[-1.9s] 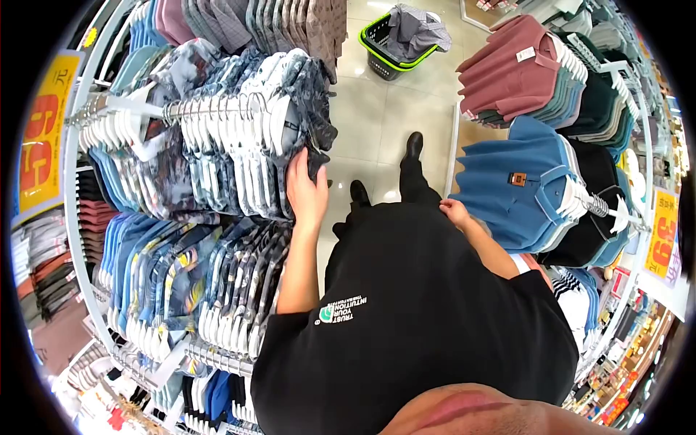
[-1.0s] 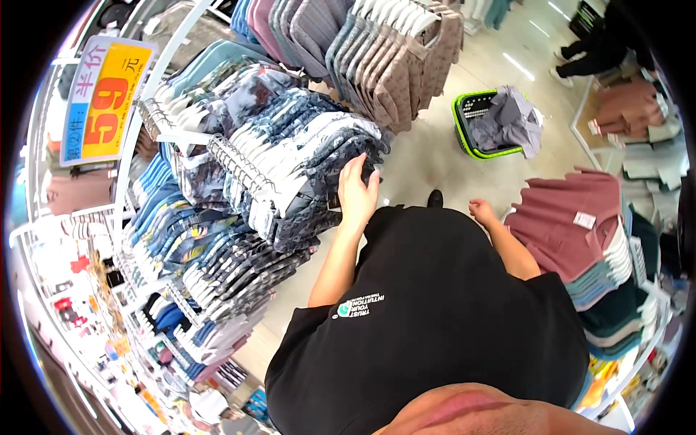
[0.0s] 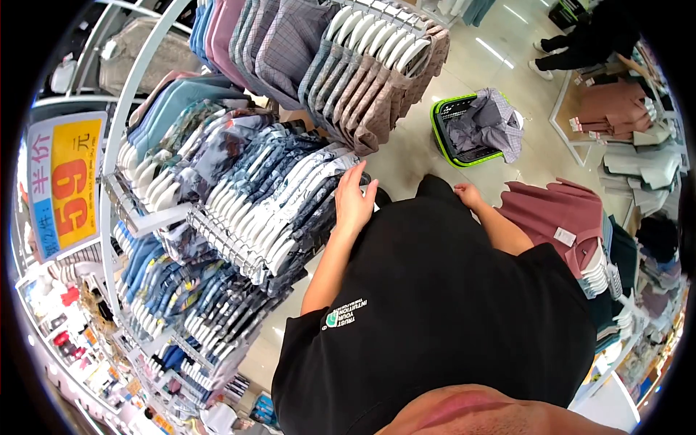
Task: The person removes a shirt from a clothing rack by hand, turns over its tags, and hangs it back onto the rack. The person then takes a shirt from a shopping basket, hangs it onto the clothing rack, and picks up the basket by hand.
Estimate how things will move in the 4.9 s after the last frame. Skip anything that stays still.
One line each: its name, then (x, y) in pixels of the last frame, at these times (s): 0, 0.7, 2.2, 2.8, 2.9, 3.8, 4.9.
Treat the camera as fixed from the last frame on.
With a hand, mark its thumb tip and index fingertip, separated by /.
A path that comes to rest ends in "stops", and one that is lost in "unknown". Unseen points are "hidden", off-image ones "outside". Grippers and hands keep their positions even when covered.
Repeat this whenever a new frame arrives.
dark blue-grey patterned shirt on a white hanger: (309, 232) (309, 232) (309, 232) (315, 255) (314, 254) (312, 286) (352, 262)
left hand: (375, 183)/(364, 163) (410, 210)/(395, 205) (424, 259)/(411, 254) (403, 273)/(396, 266) (398, 273)/(392, 266) (324, 331)/(309, 334) (377, 297)/(372, 283)
right hand: (454, 190)/(455, 188) (422, 124)/(416, 119) (382, 182)/(370, 175) (332, 229)/(325, 217) (333, 231)/(328, 219) (401, 204)/(382, 213) (380, 196)/(379, 188)

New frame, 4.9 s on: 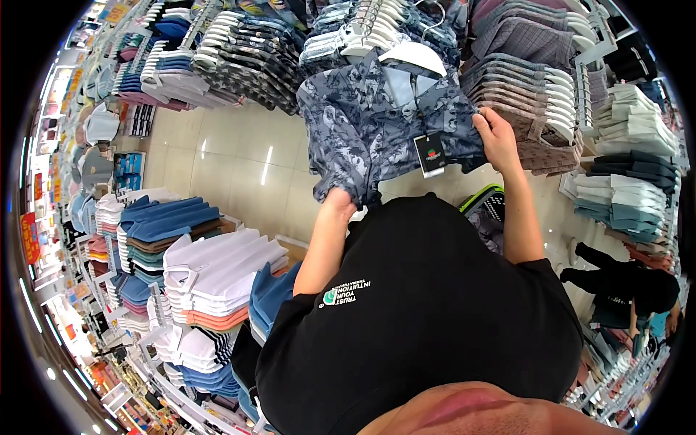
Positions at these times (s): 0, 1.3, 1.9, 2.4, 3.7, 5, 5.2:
dark blue-grey patterned shirt on a white hanger: (381, 125) (364, 133) (373, 140) (381, 141) (392, 124) (391, 117) (394, 116)
left hand: (355, 162)/(363, 155) (353, 161)/(370, 157) (340, 164)/(351, 158) (349, 174)/(354, 171) (388, 149)/(399, 150) (403, 130)/(388, 126) (399, 129)/(390, 125)
right hand: (475, 117)/(475, 118) (450, 114)/(440, 111) (408, 162)/(404, 165) (412, 171)/(409, 167) (414, 175)/(413, 168) (406, 175)/(411, 170) (414, 165)/(414, 162)

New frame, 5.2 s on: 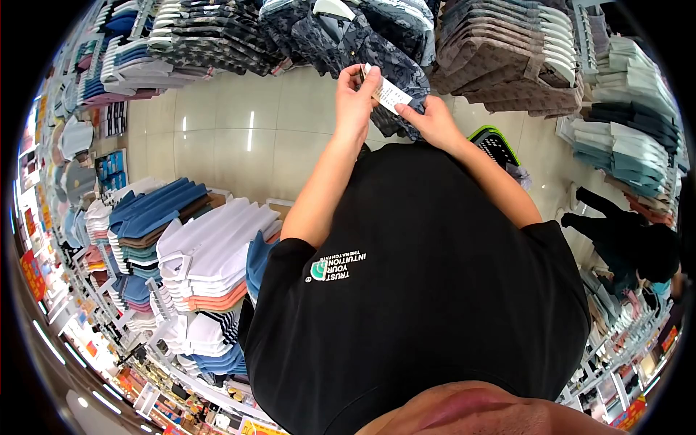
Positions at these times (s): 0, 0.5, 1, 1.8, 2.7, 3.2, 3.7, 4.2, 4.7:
dark blue-grey patterned shirt on a white hanger: (368, 57) (370, 55) (370, 53) (371, 54) (365, 57) (369, 56) (375, 59) (379, 65) (380, 64)
left hand: (375, 70)/(365, 68) (358, 74)/(364, 64) (357, 79)/(360, 66) (355, 78)/(362, 66) (394, 83)/(376, 64) (400, 92)/(374, 67) (378, 96)/(370, 70) (337, 79)/(356, 59) (351, 85)/(352, 77)
right hand: (398, 108)/(398, 105) (405, 102)/(402, 103) (407, 98)/(403, 102) (412, 95)/(405, 100) (396, 113)/(399, 117) (398, 117)/(401, 118) (404, 115)/(402, 111) (415, 100)/(409, 99) (419, 96)/(414, 94)

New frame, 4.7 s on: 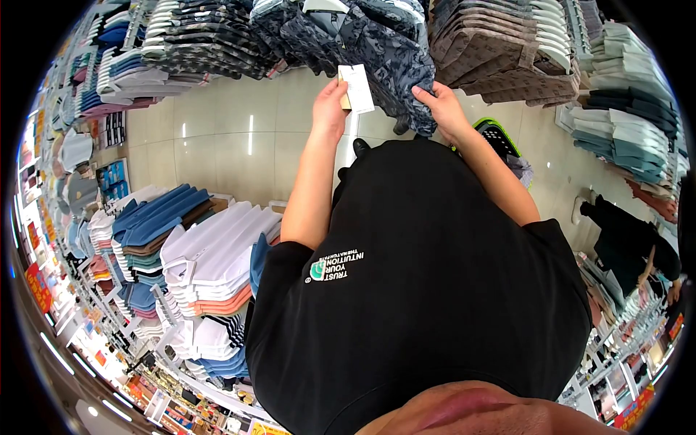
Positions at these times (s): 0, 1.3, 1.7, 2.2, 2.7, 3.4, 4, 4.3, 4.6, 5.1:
dark blue-grey patterned shirt on a white hanger: (372, 60) (368, 46) (369, 47) (366, 46) (364, 50) (366, 51) (361, 45) (360, 52) stops
left hand: (344, 83)/(346, 75) (395, 72)/(416, 77) (392, 72)/(397, 92) (385, 88)/(388, 107) (352, 84)/(372, 79) (342, 33)/(363, 30) (395, 115)/(388, 105) (375, 100)/(381, 92) (384, 107)/(391, 100) (357, 99)/(383, 92)
right hand: (413, 89)/(408, 88) (409, 115)/(418, 89) (397, 113)/(396, 103) (402, 101)/(401, 104) (400, 99)/(395, 102) (391, 115)/(404, 115) (387, 60)/(383, 68) (395, 82)/(382, 74) (397, 107)/(394, 81) (398, 104)/(395, 75)

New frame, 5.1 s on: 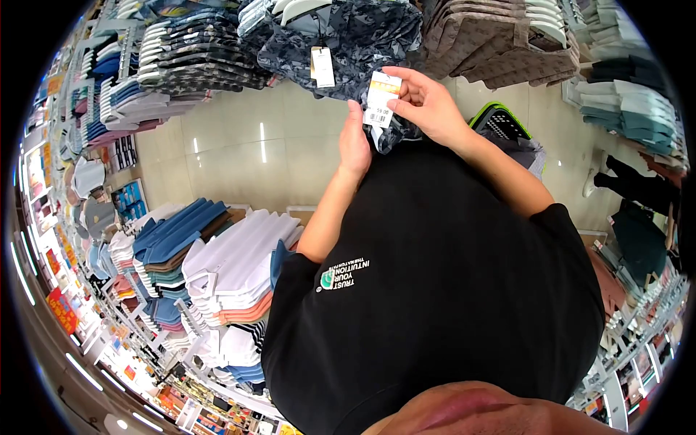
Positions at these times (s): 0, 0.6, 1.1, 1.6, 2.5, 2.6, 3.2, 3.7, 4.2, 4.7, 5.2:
left hand: (350, 102)/(375, 91) (376, 106)/(382, 95) (382, 107)/(387, 99) (375, 104)/(381, 95) (355, 99)/(372, 97) (357, 99)/(374, 99) (374, 104)/(380, 122) (363, 98)/(374, 105) (332, 93)/(343, 95) (309, 95)/(325, 90) (304, 98)/(314, 94)
right hand: (390, 103)/(384, 73) (404, 87)/(394, 72) (406, 92)/(397, 78) (406, 88)/(399, 74) (386, 130)/(385, 79) (384, 132)/(380, 86) (394, 107)/(390, 98) (403, 89)/(397, 97) (426, 73)/(413, 80) (434, 68)/(421, 72) (416, 77)/(416, 65)

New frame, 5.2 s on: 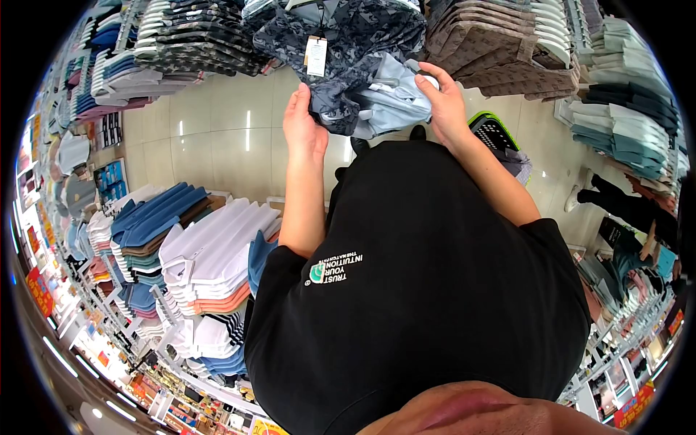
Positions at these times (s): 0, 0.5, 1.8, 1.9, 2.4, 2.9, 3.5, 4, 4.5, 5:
left hand: (302, 87)/(312, 84) (357, 89)/(354, 88) (344, 105)/(346, 97) (329, 98)/(331, 88) (326, 89)/(332, 76) (330, 94)/(332, 80) (324, 100)/(322, 95) (391, 99)/(384, 86) (379, 93)/(379, 93) (380, 99)/(380, 92)
right hand: (418, 78)/(418, 67) (377, 122)/(383, 105) (424, 74)/(417, 74) (440, 69)/(432, 68) (415, 105)/(421, 90) (370, 112)/(366, 96) (396, 84)/(387, 82) (387, 89)/(382, 89) (389, 92)/(381, 93) (386, 102)/(388, 99)

